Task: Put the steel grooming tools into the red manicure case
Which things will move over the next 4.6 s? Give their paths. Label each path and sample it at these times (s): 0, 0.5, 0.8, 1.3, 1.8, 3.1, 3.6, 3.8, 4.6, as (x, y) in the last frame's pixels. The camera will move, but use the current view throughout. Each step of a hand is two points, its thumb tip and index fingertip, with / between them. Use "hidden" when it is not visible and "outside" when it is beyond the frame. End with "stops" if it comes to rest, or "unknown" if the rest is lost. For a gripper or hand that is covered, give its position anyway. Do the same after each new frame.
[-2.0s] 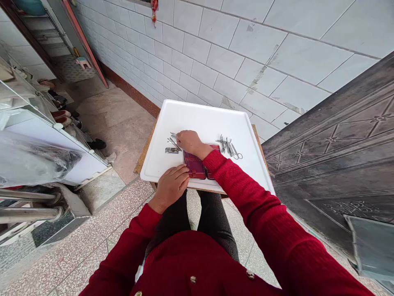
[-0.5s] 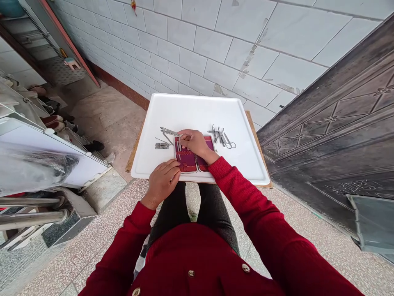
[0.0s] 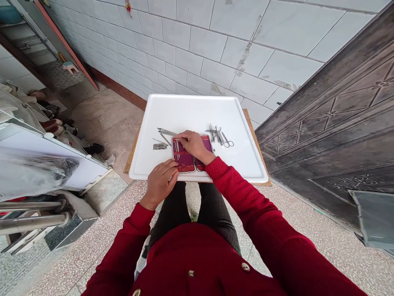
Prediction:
flat steel cuticle pusher: (165, 139) (165, 139) (165, 139) (165, 139) (165, 139) (165, 139) (180, 140) (181, 139) (179, 143)
right hand: (181, 139)/(173, 139) (180, 141)/(173, 143) (181, 141)/(173, 143) (179, 136)/(175, 136) (167, 137)/(168, 139) (163, 138)/(165, 138) (177, 138)/(180, 134) (179, 139)/(179, 128) (183, 135)/(176, 135)

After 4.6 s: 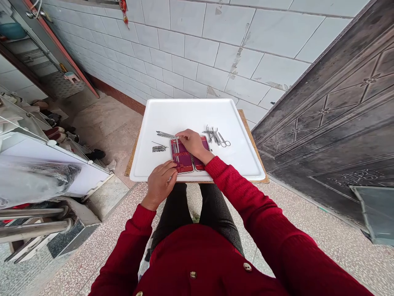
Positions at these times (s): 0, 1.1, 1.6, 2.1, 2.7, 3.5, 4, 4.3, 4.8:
flat steel cuticle pusher: (177, 145) (176, 151) hidden hidden (175, 152) stops
thin steel needle tool: (158, 144) (158, 144) (158, 144) (157, 143) (165, 133) (178, 141) (178, 146) (177, 150) (177, 150)
right hand: (181, 137)/(175, 137) (182, 143)/(175, 143) (162, 140)/(162, 142) (163, 143)/(159, 140) (166, 136)/(166, 138) (175, 142)/(174, 136) (180, 139)/(174, 139) (180, 142)/(174, 144) (170, 135)/(169, 139)

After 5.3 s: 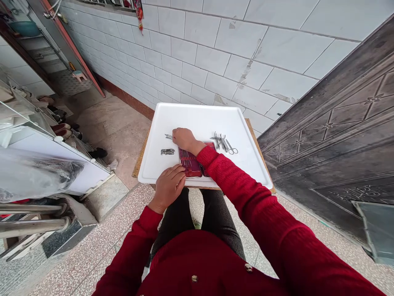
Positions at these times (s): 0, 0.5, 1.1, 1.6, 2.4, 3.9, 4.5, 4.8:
slim steel pick: (174, 139) (190, 144) (188, 148) (188, 152) (187, 155) stops
steel nail cleaning tool: hidden (177, 139) (177, 139) (177, 139) (173, 138) (188, 140) stops
left hand: (183, 176)/(187, 176) (184, 176)/(187, 175) (184, 175)/(188, 175) (184, 175)/(188, 175) (184, 176)/(188, 176) (184, 176)/(187, 175) (185, 174)/(187, 173) (187, 154)/(189, 154)
right hand: (176, 137)/(174, 138) (189, 145)/(187, 138) (189, 147)/(184, 141) (190, 146)/(185, 148) (179, 138)/(177, 141) (188, 145)/(185, 134) (189, 144)/(185, 132) (190, 145)/(183, 131)

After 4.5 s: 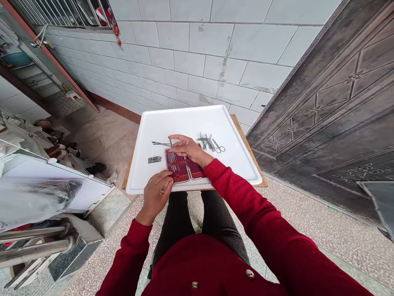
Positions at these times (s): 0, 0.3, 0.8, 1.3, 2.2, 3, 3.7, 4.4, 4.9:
steel nail cleaning tool: (171, 146) (171, 148) (170, 153) (174, 155) (179, 153) (176, 157) stops
steel tweezers: (161, 144) (161, 144) (161, 144) (161, 144) (161, 144) (161, 144) (161, 144) (162, 145) (173, 142)
left hand: (171, 181)/(174, 180) (170, 162)/(174, 160) (176, 158)/(177, 162) (171, 164)/(172, 161) (172, 178)/(173, 172) stops
right hand: (172, 151)/(169, 139) (172, 152)/(166, 139) (172, 155)/(165, 147) (170, 144)/(170, 145) (177, 145)/(177, 144) (178, 150)/(178, 152) (172, 147)/(171, 150) (170, 142)/(169, 143) (177, 148)/(172, 141)

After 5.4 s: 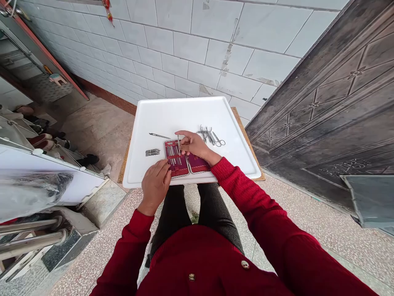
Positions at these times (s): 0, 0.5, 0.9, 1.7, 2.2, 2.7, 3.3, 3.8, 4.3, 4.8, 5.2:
right hand: (179, 149)/(174, 135) (180, 144)/(175, 134) (180, 145)/(174, 137) (179, 144)/(176, 136) (177, 137)/(181, 138) (178, 131)/(182, 139) (179, 131)/(182, 140) (179, 133)/(181, 138) (180, 135)/(185, 134) (178, 136)/(182, 137) (182, 136)/(179, 138)

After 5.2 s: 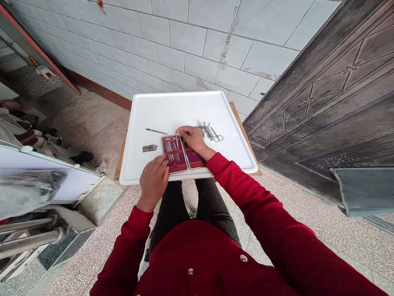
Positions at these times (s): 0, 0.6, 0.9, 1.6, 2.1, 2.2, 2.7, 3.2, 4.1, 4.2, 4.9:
steel tweezers: (177, 142) (177, 147) (177, 149) (176, 150) (176, 150) (176, 150) (176, 150) (176, 150) hidden hidden hidden
pointed steel nail file: (156, 132) (156, 132) (156, 132) (155, 132) (153, 133) (154, 129) (172, 132) (179, 133) (181, 132) stops
right hand: (180, 132)/(176, 134) (182, 136)/(175, 139) (182, 137)/(175, 142) (161, 133)/(160, 132) (162, 135)/(159, 135) (160, 132)/(158, 133) (170, 137)/(173, 134) (174, 137)/(180, 134) (173, 137)/(175, 135) (174, 134)/(175, 134) (177, 130)/(176, 133)

